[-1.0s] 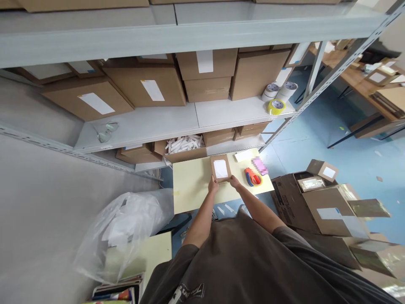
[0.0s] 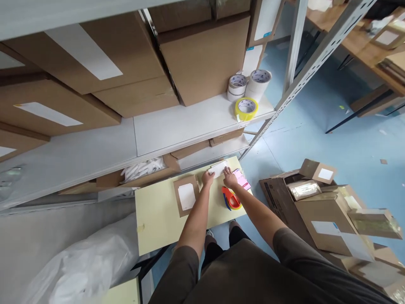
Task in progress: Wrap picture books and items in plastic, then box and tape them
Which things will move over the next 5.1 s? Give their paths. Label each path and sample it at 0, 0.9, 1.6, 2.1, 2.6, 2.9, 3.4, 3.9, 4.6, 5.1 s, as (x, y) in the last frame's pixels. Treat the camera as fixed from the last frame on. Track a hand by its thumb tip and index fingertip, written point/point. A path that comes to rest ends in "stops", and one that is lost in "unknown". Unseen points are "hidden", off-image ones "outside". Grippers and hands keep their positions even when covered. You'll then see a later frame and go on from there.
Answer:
white shipping label: (217, 169) (203, 168) (188, 180) (195, 188) (183, 192) (183, 192) (161, 211) (140, 223) (153, 225) (154, 225)
folded stack of white labels: (220, 169) (216, 170) (211, 181) (217, 179) (218, 172) (218, 175) (220, 171) stops
left hand: (214, 173)/(212, 173) (206, 169)/(206, 168) (195, 176)/(194, 173) (190, 185)/(185, 188) (174, 192)/(174, 195) (178, 200)/(177, 202) (163, 219)/(167, 211) (142, 231)/(150, 217) (157, 233)/(161, 219) (159, 232)/(160, 217)
right hand: (225, 180)/(222, 169) (221, 179)/(218, 166) (206, 180)/(208, 178) (211, 179)/(215, 179) (216, 171)/(217, 172) (212, 177)/(208, 170) (164, 222)/(176, 219) (156, 239)/(165, 234) (172, 243)/(178, 237) (171, 245)/(178, 238)

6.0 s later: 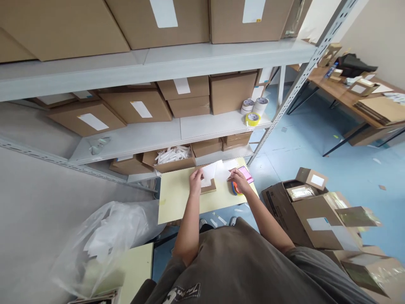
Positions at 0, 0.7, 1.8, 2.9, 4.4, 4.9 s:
small taped cardboard box: (208, 183) (208, 183) (208, 183) (206, 178) (198, 179) (195, 176)
white shipping label: (213, 171) (175, 173) (190, 175) (203, 180) (188, 180) hidden
left hand: (202, 168)/(203, 170) (163, 178)/(165, 179) (190, 176)/(192, 178) (200, 186)/(200, 188) (190, 186)/(189, 182) (189, 185)/(187, 178)
right hand: (231, 174)/(231, 175) (182, 168)/(189, 168) (191, 174)/(192, 179) (207, 188)/(209, 183) (209, 187)/(211, 183) (195, 186)/(196, 184)

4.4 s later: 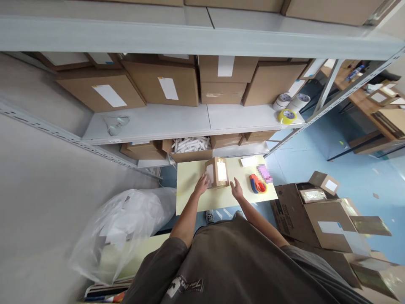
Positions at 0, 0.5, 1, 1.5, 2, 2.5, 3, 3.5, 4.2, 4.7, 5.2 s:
small taped cardboard box: (216, 172) (214, 169) (270, 171) (324, 191) (326, 185) (332, 185) stops
orange and blue tape dispenser: (257, 184) (257, 184) (257, 184) (257, 184) (257, 184) (257, 184) (257, 184) (257, 184) (257, 180) (262, 174) (267, 173)
left hand: (212, 179)/(209, 174) (214, 179)/(209, 171) (270, 182)/(270, 171) (332, 198)/(330, 188) unknown
right hand: (231, 182)/(232, 178) (221, 181)/(220, 178) (277, 191)/(276, 186) (340, 211)/(336, 207) (347, 201)/(345, 202) (342, 190)/(342, 186) (282, 171)/(281, 164) (258, 174)/(257, 166) (252, 188)/(253, 184) (261, 183)/(263, 176) (266, 181)/(268, 176)

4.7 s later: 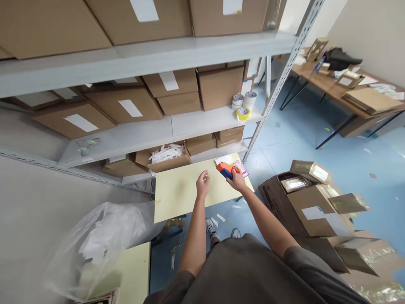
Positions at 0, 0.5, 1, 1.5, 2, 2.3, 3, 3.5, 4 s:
orange and blue tape dispenser: (227, 171) (215, 166) (206, 161) (211, 140) (209, 120) (208, 121) (212, 121) stops
left hand: (209, 175)/(208, 170) (204, 157)/(206, 159) (189, 151)/(194, 151) (194, 143)/(187, 135) (188, 144)/(186, 140) (188, 147)/(187, 143) (177, 171)/(175, 166) (151, 191)/(148, 185) (90, 255)/(86, 250)
right hand: (226, 178)/(229, 172) (214, 174)/(218, 170) (206, 167)/(212, 165) (213, 146)/(214, 143) (212, 124)/(211, 121) (210, 125)/(208, 118) (198, 155)/(195, 152) (174, 169)/(170, 163) (122, 211)/(119, 204)

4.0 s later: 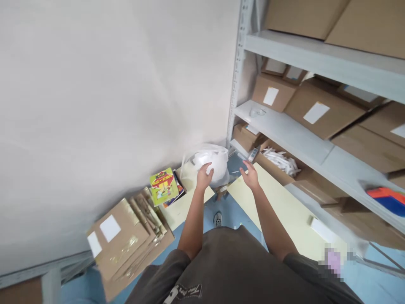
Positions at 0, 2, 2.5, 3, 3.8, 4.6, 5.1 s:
green picture book: (164, 186) (153, 196) (158, 192) (202, 179) (316, 206) (325, 194) (350, 215)
left hand: (212, 170)/(213, 164) (149, 207)/(148, 205) (153, 202)/(152, 200) (191, 194)/(192, 182) (283, 202)/(287, 186) (304, 193)/(316, 183) (315, 203)/(318, 189)
right hand: (241, 168)/(241, 161) (172, 198)/(170, 191) (171, 190)/(173, 184) (212, 192)/(214, 184) (323, 236)/(327, 220) (321, 212)/(330, 202) (329, 221)/(341, 207)

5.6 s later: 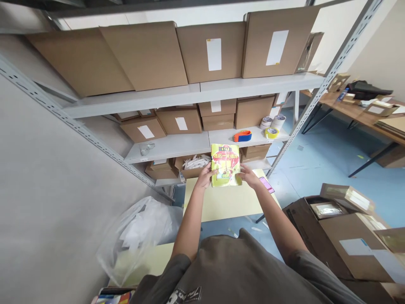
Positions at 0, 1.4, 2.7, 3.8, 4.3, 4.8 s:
orange and blue tape dispenser: (242, 136) (242, 136) (242, 136) (245, 138) (254, 179) (256, 191)
green picture book: (226, 165) (215, 191) (194, 186) stops
left hand: (218, 171)/(217, 161) (209, 198)/(208, 194) (214, 163)/(215, 161) (224, 156)/(223, 155) (231, 174)/(231, 174) (234, 185)/(232, 184)

